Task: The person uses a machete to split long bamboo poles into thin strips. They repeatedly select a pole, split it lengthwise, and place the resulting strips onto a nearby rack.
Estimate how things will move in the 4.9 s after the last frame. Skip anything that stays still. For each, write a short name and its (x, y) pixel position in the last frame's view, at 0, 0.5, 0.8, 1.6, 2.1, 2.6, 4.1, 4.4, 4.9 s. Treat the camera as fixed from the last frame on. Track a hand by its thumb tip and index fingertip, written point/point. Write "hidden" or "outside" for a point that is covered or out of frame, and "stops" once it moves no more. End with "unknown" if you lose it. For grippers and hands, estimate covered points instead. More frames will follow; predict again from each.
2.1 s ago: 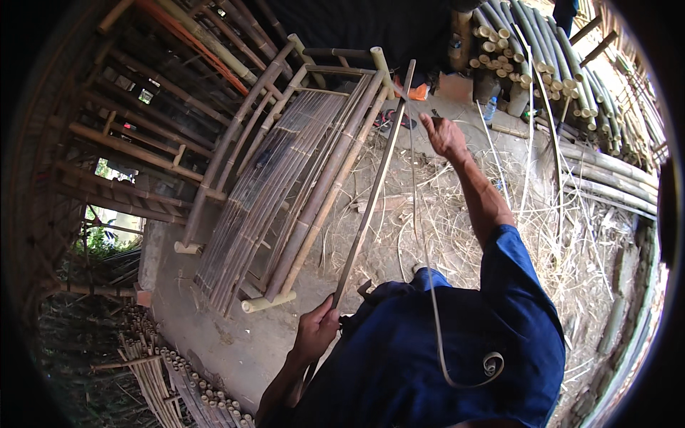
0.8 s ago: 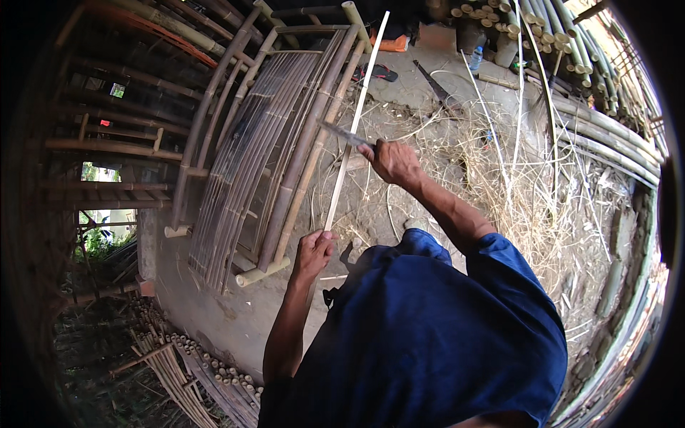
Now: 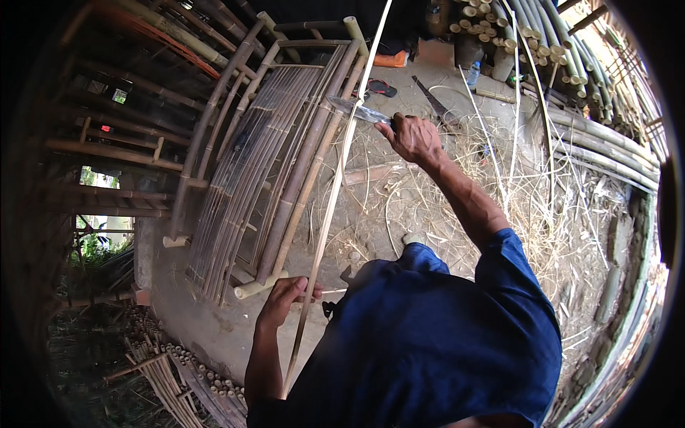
machete with black handle: (367, 113) (365, 123) (395, 102) (386, 165) (377, 117) (350, 176) (452, 47) (476, 74) (373, 120)
thin pale bamboo strip: (335, 193) (348, 173) (359, 175) (359, 159) (360, 177) (344, 189) (381, 153) (338, 175) (350, 180)
left hand: (306, 277)/(322, 277) (337, 226)/(343, 215) (330, 271)/(337, 263) (339, 241)/(343, 251) (337, 253)/(342, 251) (346, 236)/(346, 213) (307, 312)/(312, 302) (296, 307)/(302, 305) (329, 270)/(336, 278)
right hand: (378, 124)/(399, 127) (372, 138)/(395, 130) (400, 115)/(422, 125) (378, 180)/(389, 188) (374, 127)/(389, 145) (362, 180)/(380, 179) (463, 54)/(477, 70) (476, 55)/(479, 82) (355, 137)/(364, 150)

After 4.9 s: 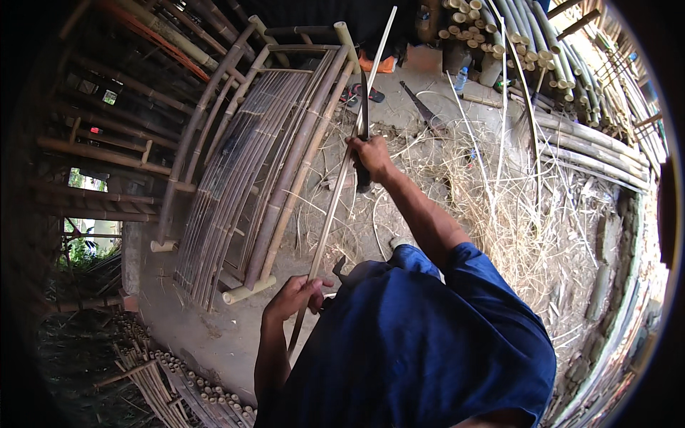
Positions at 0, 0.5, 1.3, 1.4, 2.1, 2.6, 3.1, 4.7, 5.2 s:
machete with black handle: (364, 123) (324, 214) (359, 98) (335, 160) (422, 75) (376, 148) (510, 57) (416, 64) (326, 55)
thin pale bamboo strip: (340, 182) (325, 195) (335, 172) (332, 173) (369, 191) (356, 188) (340, 211) (317, 202) (276, 170)
left hand: (320, 272)/(326, 280) (332, 227)/(333, 229) (324, 198)/(338, 204) (326, 203)/(332, 210) (302, 325)/(306, 329) (319, 265)/(319, 269) (273, 338)/(277, 342) (284, 220)/(300, 215) (266, 191)/(273, 187)
right hand: (346, 140)/(354, 153) (339, 215)/(360, 207) (366, 118)/(391, 117) (356, 140)/(381, 131) (421, 87)/(441, 102) (387, 156)/(409, 157) (504, 72)/(509, 96) (399, 85)/(398, 92) (318, 69)/(323, 69)

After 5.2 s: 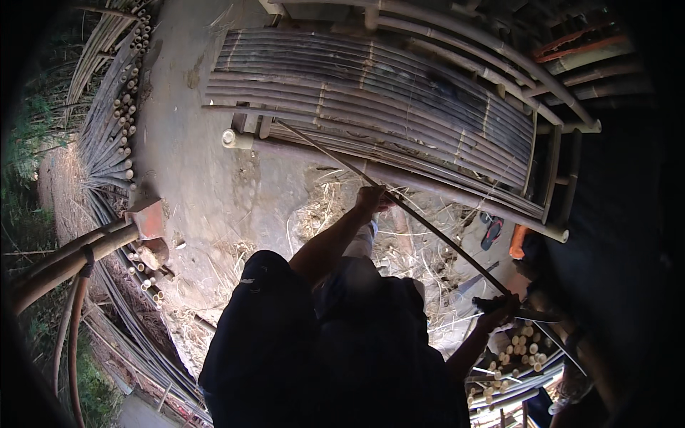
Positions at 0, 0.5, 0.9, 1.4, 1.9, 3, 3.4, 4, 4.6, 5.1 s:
machete with black handle: (521, 311) (539, 279) (541, 239) (543, 224) (520, 198) (488, 186) (488, 212) (539, 212) (537, 206) (476, 265)
thin pale bamboo strip: (412, 212) (415, 192) (425, 174) (433, 173) (480, 190) (444, 178) (447, 184) (468, 185) (464, 186) (419, 167)
long wide bamboo slat: (369, 140) (369, 140) (369, 140) (369, 140) (369, 140) (369, 140) (369, 140) (369, 140) (369, 140) (417, 158)
left hand: (385, 185)/(390, 192) (386, 171)/(392, 179) (384, 164)/(389, 167) (390, 154)/(390, 158) (424, 167)/(417, 158) (420, 166)/(411, 155) (421, 179)/(415, 158) (405, 160)/(392, 149) (395, 165)/(383, 150) (403, 166)/(394, 154)
right hand: (513, 296)/(512, 294) (528, 267)/(525, 264) (534, 229)/(527, 234) (527, 212)/(524, 215) (502, 192)/(499, 197) (477, 182)/(473, 185) (471, 212)/(485, 219) (535, 220)/(539, 211) (534, 221)/(537, 206) (470, 281)/(485, 271)

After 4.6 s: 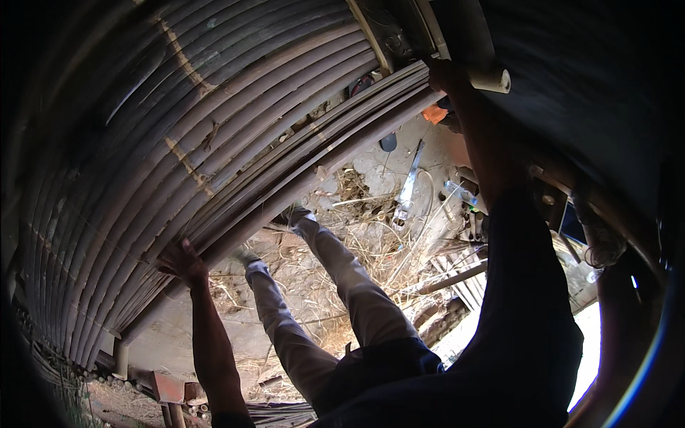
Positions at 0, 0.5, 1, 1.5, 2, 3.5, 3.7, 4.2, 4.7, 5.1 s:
machete with black handle: (426, 56) (393, 220) (445, 325) (356, 347) outside outside outside outside outside outside
thin pale bamboo strip: (280, 153) (204, 216) (204, 216) (204, 216) (204, 216) hidden hidden hidden hidden hidden
long wide bamboo slat: (236, 182) (186, 226) (168, 236) (251, 379) (334, 422) outside outside outside outside outside
left hand: (187, 238)/(163, 237) (190, 239)/(171, 236) (137, 257)/(146, 250) (193, 384)/(197, 376) outside outside outside outside outside outside
right hand: (438, 83)/(425, 54) (400, 247)/(412, 220) (392, 324)/(397, 317) (344, 377)/(349, 358) outside/(369, 426) outside outside outside outside outside

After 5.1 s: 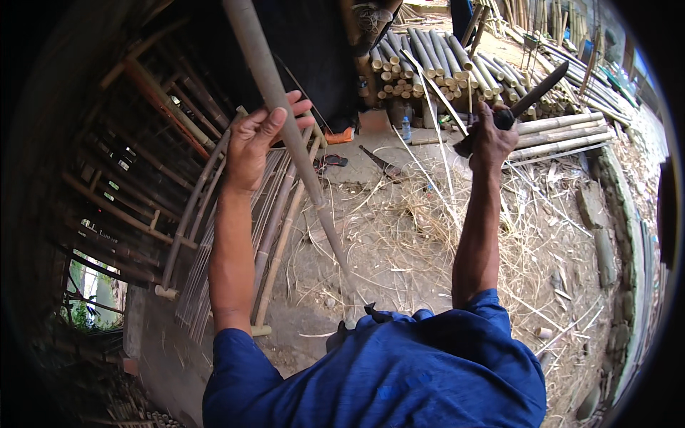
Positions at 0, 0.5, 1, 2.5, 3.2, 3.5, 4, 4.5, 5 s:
machete with black handle: (524, 103) (442, 262) (438, 266) (374, 100) (392, 88) (398, 85) (389, 115) (360, 80) (334, 96)
long wide bamboo slat: (291, 134) (251, 171) hidden (385, 145) (404, 117) (404, 117) (388, 114) (356, 82) (318, 79)
left hand: (282, 108)/(299, 94) (127, 9)/(158, 12) unknown
right hand: (478, 106)/(486, 110) (436, 284)/(442, 285) (434, 289)/(442, 276) (398, 185)/(404, 125) (419, 178)/(422, 143) (419, 169)/(428, 146) (403, 163)/(412, 151) (381, 114)/(389, 111) (353, 124)/(356, 121)

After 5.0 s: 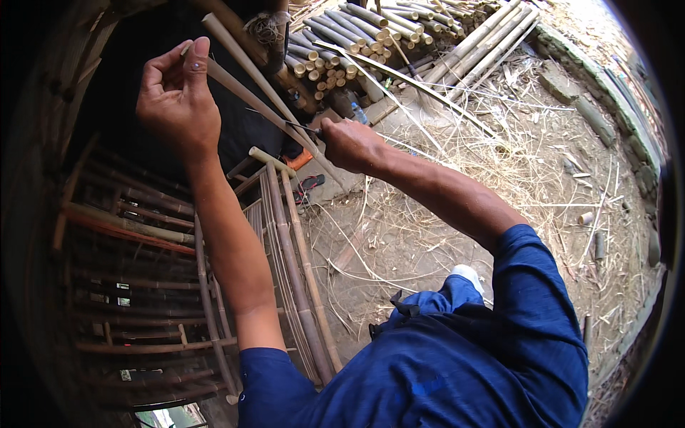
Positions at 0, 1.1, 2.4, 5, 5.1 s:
machete with black handle: (294, 125) (287, 154) (329, 227) (237, 163) (239, 177)
long wide bamboo slat: (278, 118) (228, 125) (261, 200) (235, 190) (237, 202)
narrow split bamboo strip: (262, 83) (217, 115) (253, 180) (189, 266) (202, 284)
left hand: (205, 39)/(192, 44) (239, 130)/(224, 132) (238, 164)/(234, 172) (196, 212)/(176, 217) (227, 212)/(234, 216)
right hand: (335, 145)/(335, 139) (306, 164)/(310, 157) (354, 234)/(357, 235) (236, 182)/(241, 185) (237, 193)/(242, 197)

